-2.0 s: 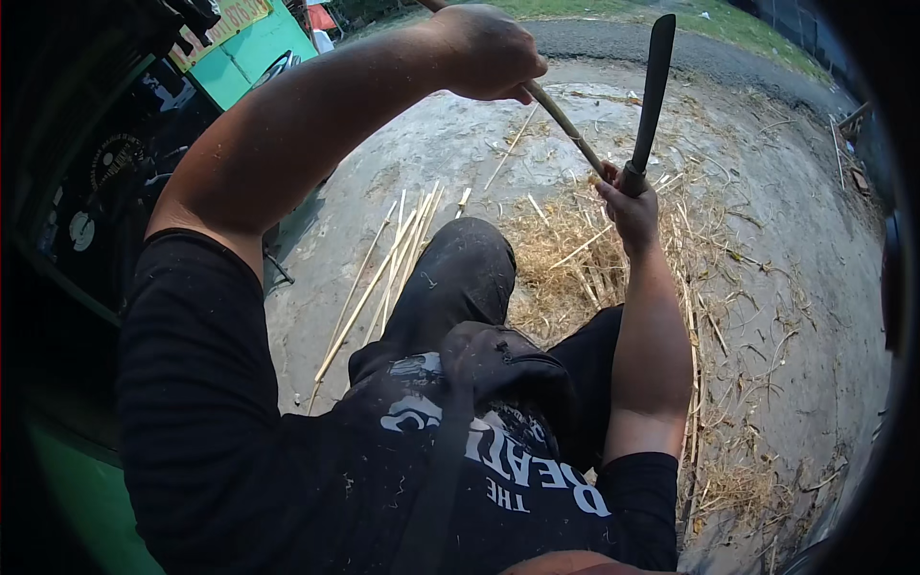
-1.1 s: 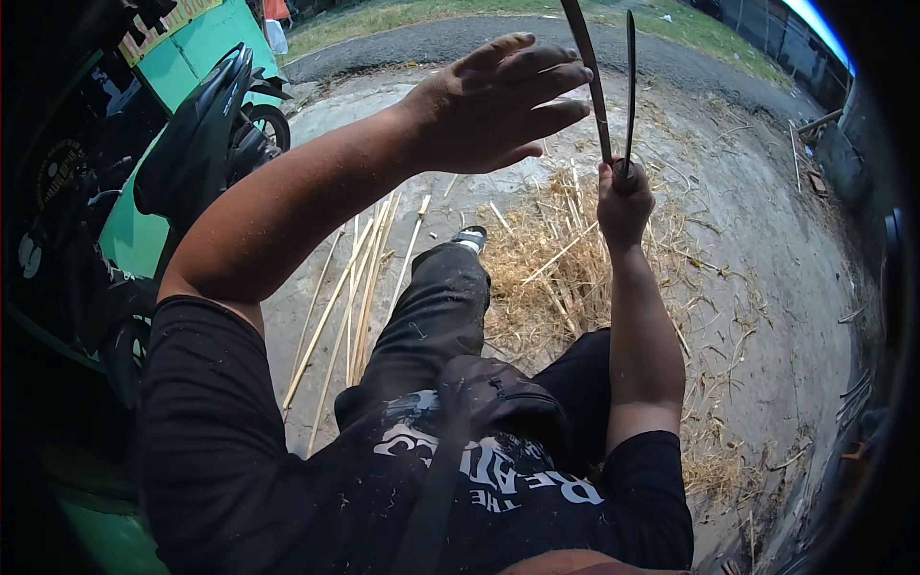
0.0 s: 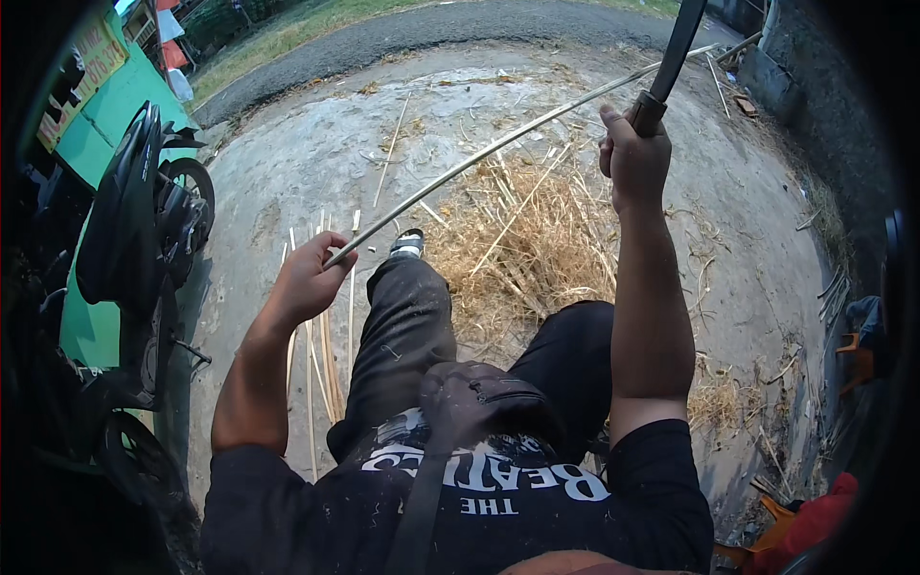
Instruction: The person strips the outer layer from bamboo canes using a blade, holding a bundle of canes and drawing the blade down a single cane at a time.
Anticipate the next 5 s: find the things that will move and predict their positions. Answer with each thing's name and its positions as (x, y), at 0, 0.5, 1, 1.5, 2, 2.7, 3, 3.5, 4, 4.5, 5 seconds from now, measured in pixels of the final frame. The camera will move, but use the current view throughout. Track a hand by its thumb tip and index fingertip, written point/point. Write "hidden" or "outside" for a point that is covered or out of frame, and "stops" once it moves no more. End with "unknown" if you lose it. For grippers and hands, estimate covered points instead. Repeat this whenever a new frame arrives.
machete with wooden handle: (676, 55) (377, 272) (397, 251) (417, 213) (449, 177) (414, 247) (416, 235) (405, 262) (449, 210) (443, 202) (418, 233)
long split bamboo strip: (503, 141) (375, 252) (399, 267) (406, 265) (404, 268) (408, 280) (413, 289) (418, 291) (414, 296) (416, 286) (409, 293)
left hand: (354, 255)/(347, 254) (313, 399)/(314, 420) (311, 419)/(305, 436) (308, 410)/(300, 427) (306, 424)/(300, 443) (309, 440)/(305, 459) (310, 432)/(302, 448) (312, 433)/(303, 448) (308, 429)/(298, 446) (302, 431)/(291, 446) (291, 438)/(284, 453)
right hand: (605, 108)/(618, 122) (458, 274)/(462, 267) (474, 251)/(475, 248) (483, 234)/(489, 234) (507, 220)/(510, 217) (492, 250)/(492, 248) (487, 247)/(490, 248) (482, 254)/(487, 254) (507, 236)/(512, 233) (506, 227)/(511, 227) (491, 234)/(498, 235)

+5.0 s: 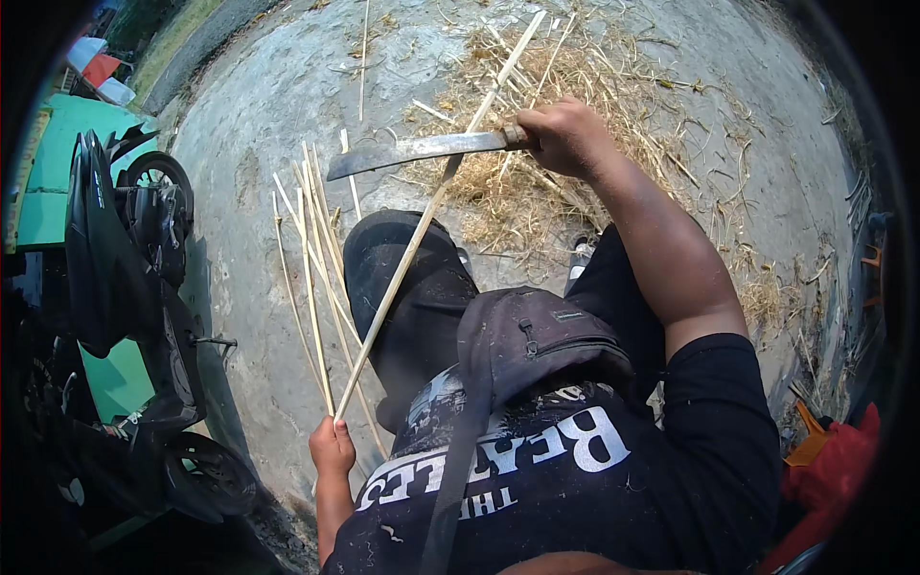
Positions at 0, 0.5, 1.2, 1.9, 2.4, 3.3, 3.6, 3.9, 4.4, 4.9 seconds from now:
machete with wooden handle: (427, 147) (424, 178) (417, 195) (412, 159) (405, 204) (417, 185) (413, 161) (440, 111) (444, 102) (433, 148)
long split bamboo strip: (428, 213) (427, 217) (422, 223) (409, 209) (406, 226) (417, 227) (414, 219) (416, 214) (417, 222) (415, 226)
right hand: (523, 131)/(531, 131) (519, 149)/(524, 147) (515, 155)/(522, 152) (507, 152)/(512, 149) (499, 157)/(504, 155) (510, 153)/(514, 152) (512, 146)/(513, 143) (524, 130)/(531, 128) (536, 123)/(538, 119) (526, 138)/(531, 131)

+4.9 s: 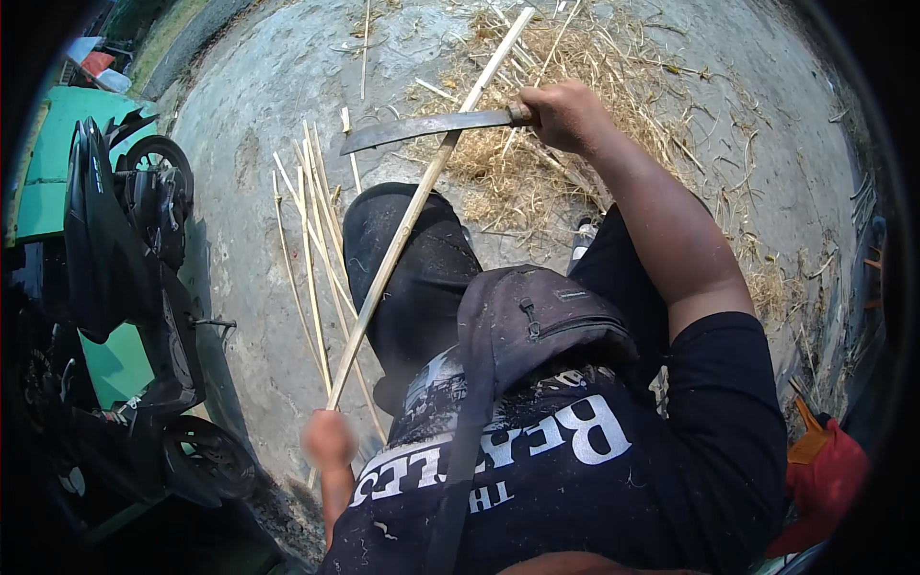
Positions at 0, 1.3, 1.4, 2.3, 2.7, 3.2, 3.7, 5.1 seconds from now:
machete with wooden handle: (436, 124) (457, 90) (485, 62) (429, 111) (428, 128) (496, 40) (518, 45) (651, 7)
long split bamboo strip: (417, 204) (419, 209) (419, 212) (412, 204) (411, 206) (416, 204) (424, 209) (401, 180)
left hand: (333, 407)/(331, 419) (329, 417)/(325, 433) (326, 414)/(322, 431) (330, 411)/(329, 428) (326, 413)/(326, 431) (323, 408)/(320, 426) (317, 401)/(311, 416) (325, 399)/(315, 407)
right hand: (530, 116)/(535, 109) (542, 106)/(540, 103) (556, 100)/(553, 95) (532, 103)/(538, 105) (533, 103)/(539, 102) (566, 89)/(568, 86) (583, 89)/(582, 83) (627, 58)/(633, 64)

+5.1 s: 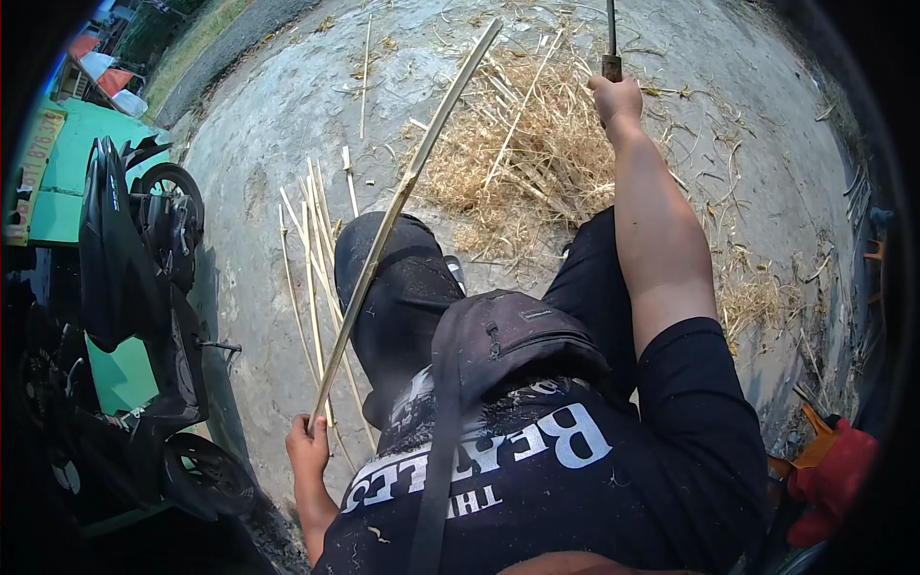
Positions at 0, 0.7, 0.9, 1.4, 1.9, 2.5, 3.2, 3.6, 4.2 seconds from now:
machete with wooden handle: (611, 29) (461, 53) (444, 81) (421, 111) (422, 125) (416, 145) (421, 133) (409, 128) (380, 201)
long split bamboo strip: (392, 213) (394, 199) (396, 201) (391, 215) (421, 240) (414, 202) (410, 228) (403, 220) (408, 198)
left hand: (321, 416)/(312, 423) (348, 406)/(347, 414) (356, 404)/(351, 413) (364, 407)/(366, 421) (364, 381)/(347, 377) (369, 376)/(372, 384) (362, 354)/(361, 360) (366, 346)/(365, 355) (369, 341)/(364, 353)
right hand: (593, 82)/(600, 88) (520, 112)/(526, 104) (518, 124)/(520, 116) (508, 138)/(506, 125) (507, 146)/(503, 134) (509, 153)/(509, 145) (489, 154)/(498, 136) (483, 152)/(488, 130) (461, 164)/(472, 160)

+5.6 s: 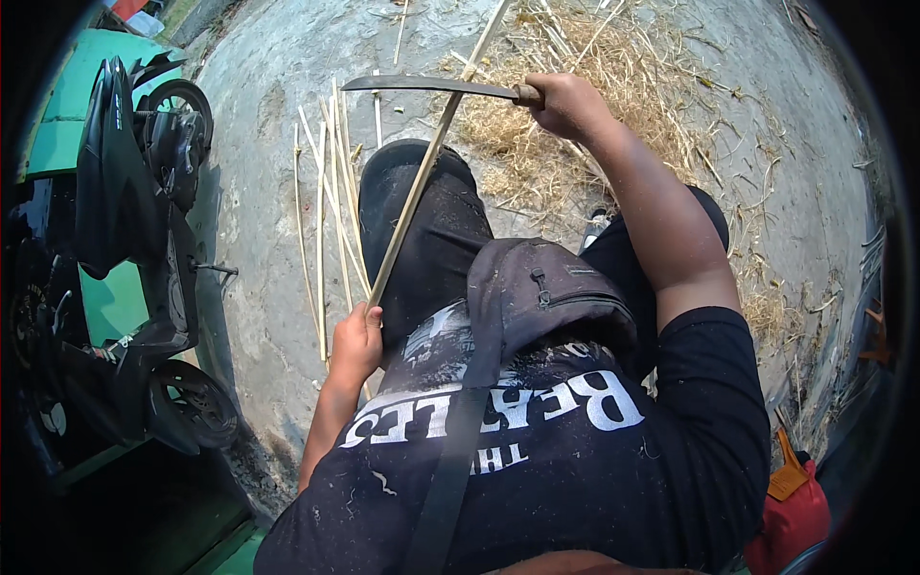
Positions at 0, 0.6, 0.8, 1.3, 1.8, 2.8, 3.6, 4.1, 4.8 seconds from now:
machete with wooden handle: (443, 85) (417, 116) (447, 87) (451, 88) (459, 88) (473, 86) (444, 92) (499, 50) (470, 70)
long split bamboo strip: (431, 152) (432, 146) (435, 147) (444, 149) (438, 147) (436, 168) (434, 169) (428, 179) (414, 166)
left hand: (378, 308)/(372, 323) (377, 314)/(375, 326) (375, 315)/(373, 327) (375, 317)/(373, 331) (363, 324)/(362, 340) (350, 341)/(348, 355) (338, 347)/(336, 361) (326, 349)/(321, 367) (302, 357)/(295, 379)
right hand: (526, 101)/(533, 100) (509, 111)/(520, 108) (525, 98)/(535, 98) (530, 95)/(538, 95) (539, 94)/(546, 92) (547, 92)/(553, 90) (532, 101)/(539, 100) (569, 88)/(571, 89) (559, 82)/(564, 84)

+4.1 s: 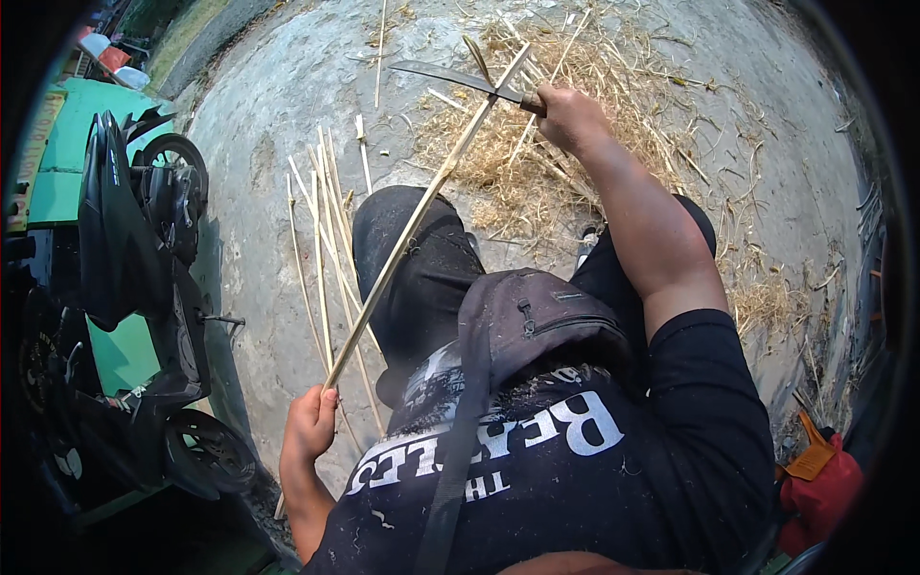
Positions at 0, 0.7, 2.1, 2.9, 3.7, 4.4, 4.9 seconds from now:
machete with wooden handle: (471, 82) (445, 106) (568, 17) (683, 29) (398, 148) (402, 157) (481, 57)
long split bamboo strip: (417, 217) (402, 206) (440, 199) (324, 174) (412, 183) (421, 194) (423, 184)
left hand: (334, 388)/(331, 405) (312, 397)/(307, 418) (310, 406)/(304, 423) (278, 413)/(291, 431) (381, 318)/(376, 333) (380, 321)/(372, 332) (376, 318)/(370, 329)
right hand: (543, 111)/(545, 110) (532, 105)/(537, 107) (618, 75)/(616, 68) (639, 63)/(644, 72) (495, 146)/(489, 140) (501, 136)/(500, 134) (535, 104)/(537, 105)

